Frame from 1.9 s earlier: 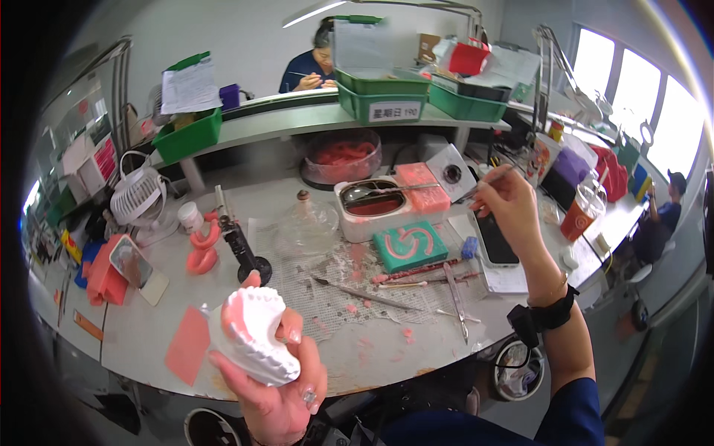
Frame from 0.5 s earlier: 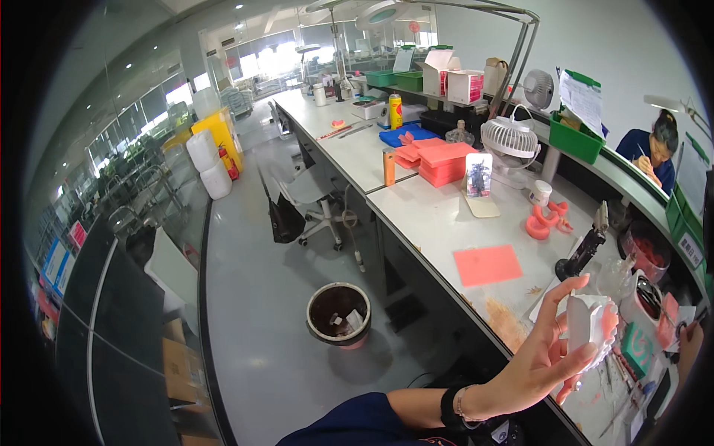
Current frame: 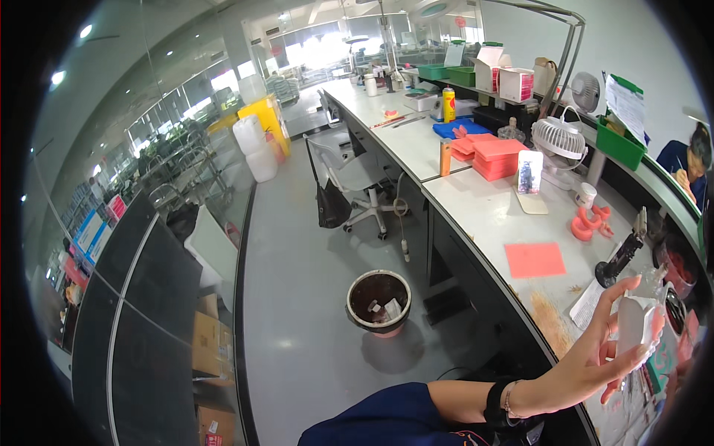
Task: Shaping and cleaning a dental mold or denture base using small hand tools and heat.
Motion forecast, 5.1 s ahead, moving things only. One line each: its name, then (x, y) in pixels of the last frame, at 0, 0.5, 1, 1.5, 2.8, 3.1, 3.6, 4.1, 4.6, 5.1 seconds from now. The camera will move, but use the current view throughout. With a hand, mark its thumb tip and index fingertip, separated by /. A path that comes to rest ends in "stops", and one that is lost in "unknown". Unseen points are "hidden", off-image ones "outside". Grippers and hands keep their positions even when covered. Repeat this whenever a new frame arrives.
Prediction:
white dental cast with pink wax: (638, 328) (635, 352) (626, 395) (621, 407) (619, 410) (619, 409) (621, 412) (620, 412) (616, 405) (635, 210)
left hand: (640, 351)/(631, 278) (637, 385)/(640, 299) (605, 435)/(646, 342) (606, 445)/(642, 358) outside/(645, 365) outside/(646, 365) outside/(649, 368) outside/(645, 368) outside/(638, 356) (655, 240)/(626, 152)

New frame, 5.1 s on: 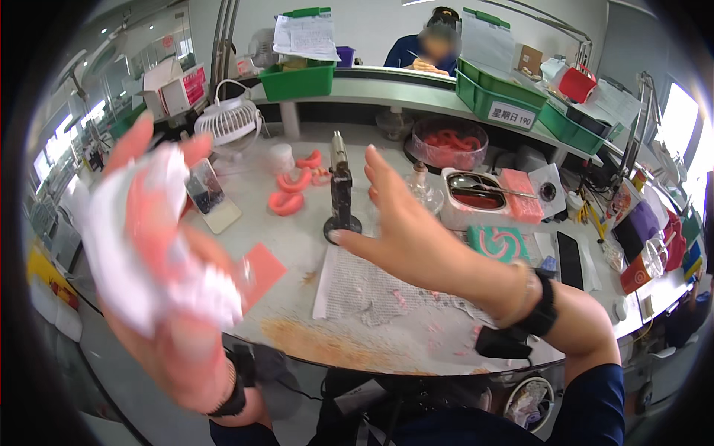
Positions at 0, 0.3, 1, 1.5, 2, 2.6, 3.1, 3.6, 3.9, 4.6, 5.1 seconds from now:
white dental cast with pink wax: (156, 245) (284, 181) (311, 190) (310, 190) (309, 189) (293, 199) hidden hidden hidden (377, 316) outside
black handheld gas torch: (341, 195) (380, 184) (418, 230) (451, 213) (445, 218) (407, 252) (323, 189) (332, 191) stops
left hand: (182, 300)/(151, 136) (301, 209)/(278, 132) (331, 230)/(309, 147) (330, 230)/(306, 150) (328, 225)/(304, 147) (299, 251)/(283, 149) (178, 426)/(206, 245) (318, 340)/(361, 291) (355, 402)/(395, 357) (348, 300)/(407, 294) outside
right hand: (347, 219)/(372, 154) (363, 163)/(362, 153) (404, 185)/(394, 229) (456, 150)/(425, 186) (449, 168)/(412, 201) (387, 218)/(381, 245) (331, 200)/(329, 178) unknown

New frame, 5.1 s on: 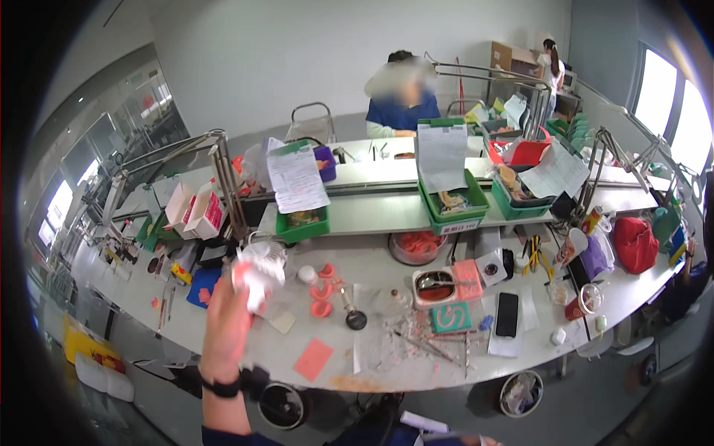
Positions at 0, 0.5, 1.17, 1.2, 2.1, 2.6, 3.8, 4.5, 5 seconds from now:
white dental cast with pink wax: (258, 274) (299, 215) (306, 226) (306, 226) hidden hidden hidden hidden hidden
small green bin with clipped papers: (302, 222) (302, 222) (308, 226) (311, 224) (378, 160) stops
small black box-shaped device: hidden hidden hidden hidden hidden hidden hidden (646, 379) (642, 423)
left hand: (243, 285)/(253, 269) (296, 220)/(291, 209) (285, 225)/(283, 221) (287, 226)/(286, 222) (371, 177)/(377, 179) (298, 290)/(309, 299) (358, 365)/(377, 372) (641, 296)/(642, 307) unknown
right hand: outside outside (464, 442)/(467, 433) (463, 440)/(467, 431) (478, 400)/(477, 398) (463, 400)/(457, 383) (512, 263)/(511, 254) (651, 386)/(647, 359) (638, 426)/(648, 413)

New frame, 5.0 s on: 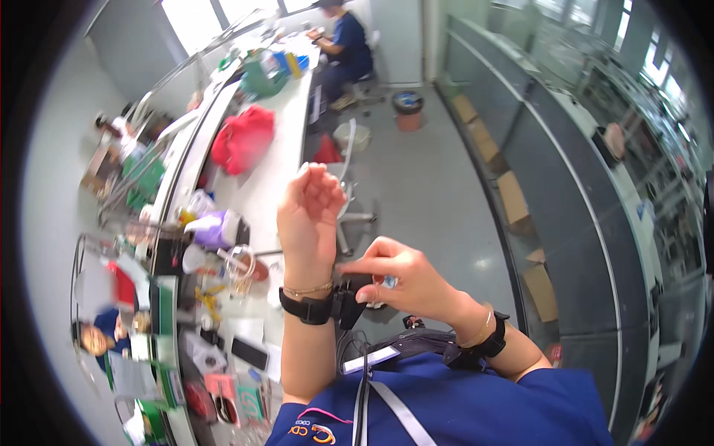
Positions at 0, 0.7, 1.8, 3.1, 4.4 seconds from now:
left hand: (303, 168)/(315, 169) (416, 185)/(418, 183) (419, 217)/(409, 224) (444, 190)/(451, 202) (267, 335)/(275, 333)
right hand: (356, 303)/(347, 272) (410, 281)/(420, 255) (410, 283)/(411, 265) (449, 293)/(456, 282) (346, 330)/(338, 322)

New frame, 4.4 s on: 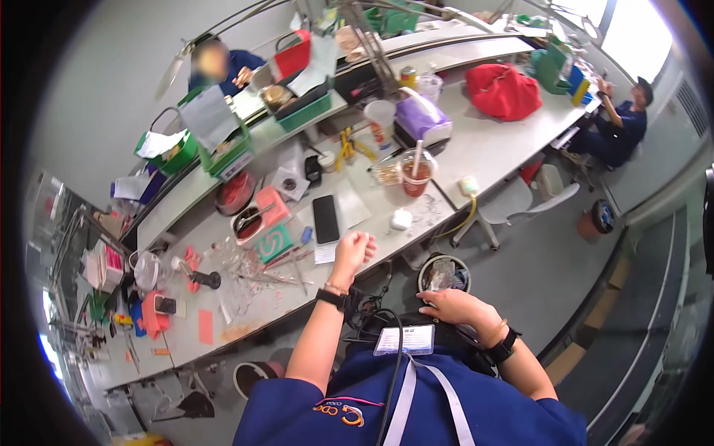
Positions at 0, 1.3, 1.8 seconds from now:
small black box-shaped device: hidden (431, 241) (491, 239)
left hand: (368, 233)/(374, 239) (429, 256)/(431, 240) (492, 259)/(492, 222)
right hand: (425, 312)/(424, 298) (434, 249)/(437, 227) (577, 176)/(572, 151)

